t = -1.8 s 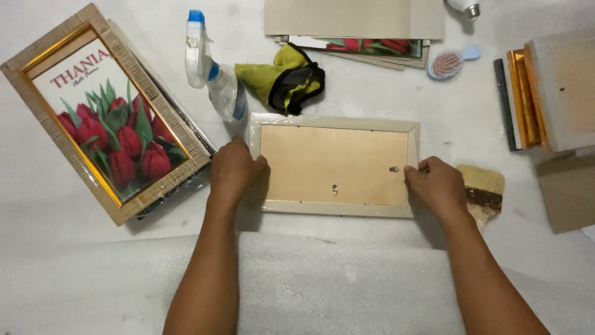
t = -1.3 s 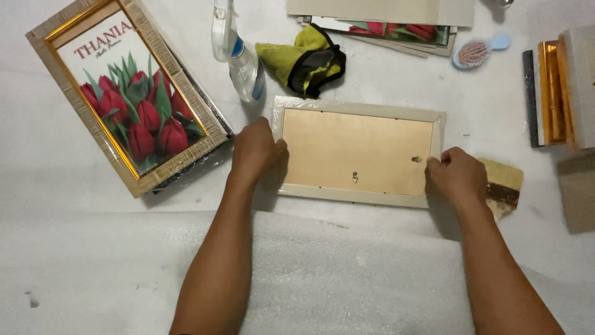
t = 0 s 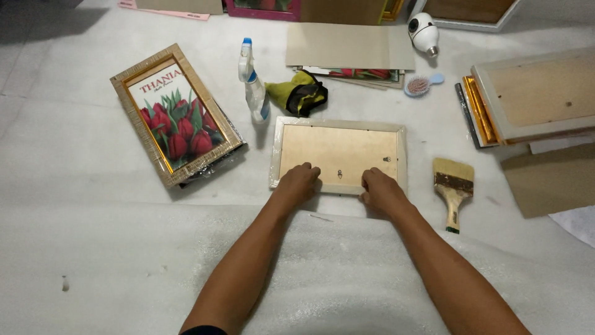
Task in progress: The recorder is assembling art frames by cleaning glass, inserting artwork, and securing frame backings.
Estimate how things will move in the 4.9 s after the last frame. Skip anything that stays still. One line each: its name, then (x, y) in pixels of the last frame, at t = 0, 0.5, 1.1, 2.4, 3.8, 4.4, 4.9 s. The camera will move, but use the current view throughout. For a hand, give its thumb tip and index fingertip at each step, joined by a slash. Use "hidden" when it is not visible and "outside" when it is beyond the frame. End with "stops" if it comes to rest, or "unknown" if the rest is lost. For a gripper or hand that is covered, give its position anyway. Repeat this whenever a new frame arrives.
wide wooden paintbrush: (453, 187) (453, 187) (453, 187) (357, 143) (363, 175) (282, 143) (393, 122)
beige picture frame: (338, 156) (336, 156) (330, 153) (333, 152) (327, 148) (334, 151) (328, 149)
left hand: (309, 189)/(316, 176) (311, 166)/(300, 156) (283, 151)/(272, 144) (279, 150)/(272, 143) (282, 145)/(270, 139) (275, 144)/(272, 142) (278, 140)/(269, 140)
right hand: (368, 197)/(367, 188) (364, 191)/(368, 182) (368, 128)/(369, 122) (382, 160)/(372, 147) (378, 182)/(374, 174) (296, 150)/(291, 149) (396, 114)/(409, 122)

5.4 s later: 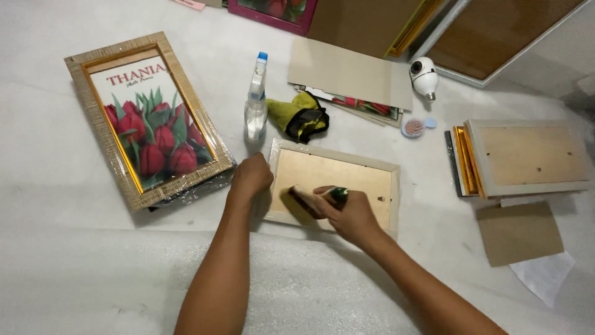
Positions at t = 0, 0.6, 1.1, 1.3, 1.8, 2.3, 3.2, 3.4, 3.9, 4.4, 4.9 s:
wide wooden paintbrush: (310, 202) (311, 203) (300, 176) (369, 183) (393, 205) (429, 204) (440, 216) stops
left hand: (268, 169)/(260, 167) (264, 171)/(263, 168) (267, 173)/(263, 167) (266, 171)/(264, 166) (268, 169)/(264, 170) (272, 169)/(263, 166) (303, 169)/(292, 158) (289, 159)/(279, 154) (278, 164)/(269, 167) stops
right hand: (315, 201)/(316, 202) (329, 217)/(321, 201) (308, 171)/(311, 172) (377, 179)/(383, 187) (405, 203)/(406, 203) (415, 221)/(413, 204) (400, 207)/(398, 202) (395, 211)/(392, 206) (390, 206)/(389, 209) stops

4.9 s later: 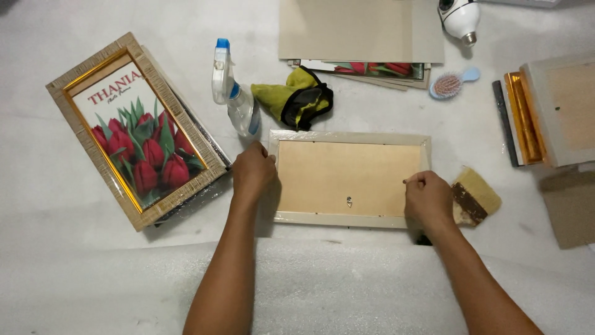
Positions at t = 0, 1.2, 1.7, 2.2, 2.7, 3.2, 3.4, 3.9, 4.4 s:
left hand: (272, 159)/(267, 161) (272, 159)/(267, 160) (274, 159)/(267, 160) (274, 160)/(268, 160) (274, 159)/(269, 160) (277, 168)/(267, 160) stops
right hand: (411, 187)/(407, 188) (408, 184)/(419, 176) (412, 183)/(422, 174) (412, 183)/(416, 174) (417, 182)/(420, 172) (421, 170)/(421, 169) (422, 169)/(422, 170) (424, 171)/(420, 168) (419, 168)/(421, 168)

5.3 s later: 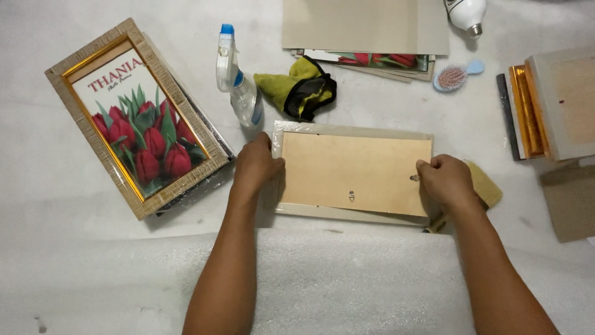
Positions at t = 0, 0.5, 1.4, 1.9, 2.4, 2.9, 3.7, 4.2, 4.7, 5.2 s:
right hand: (418, 168)/(427, 177) (420, 169)/(427, 177) (422, 169)/(427, 177) (414, 173)/(426, 182) (418, 165)/(428, 180) (412, 169)/(425, 156) (420, 170)/(428, 164) (417, 153)/(424, 169) (415, 153)/(421, 166) (410, 169)/(431, 171)

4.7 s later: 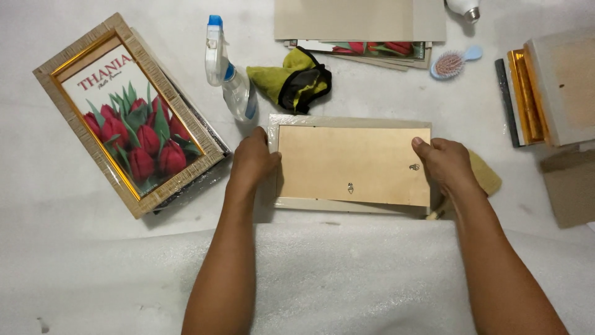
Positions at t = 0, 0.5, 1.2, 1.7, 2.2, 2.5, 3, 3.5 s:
tan backing board with metal hangers: (353, 165) (354, 165) (353, 162) (354, 162) (354, 162) (361, 161) (381, 150) (474, 38)
right hand: (413, 144)/(420, 157) (409, 161)/(431, 162) (406, 182)/(425, 194) (403, 176)/(422, 179) (410, 170)/(421, 182) (415, 169)/(427, 174) (458, 156)/(453, 146) (530, 93)/(521, 90)

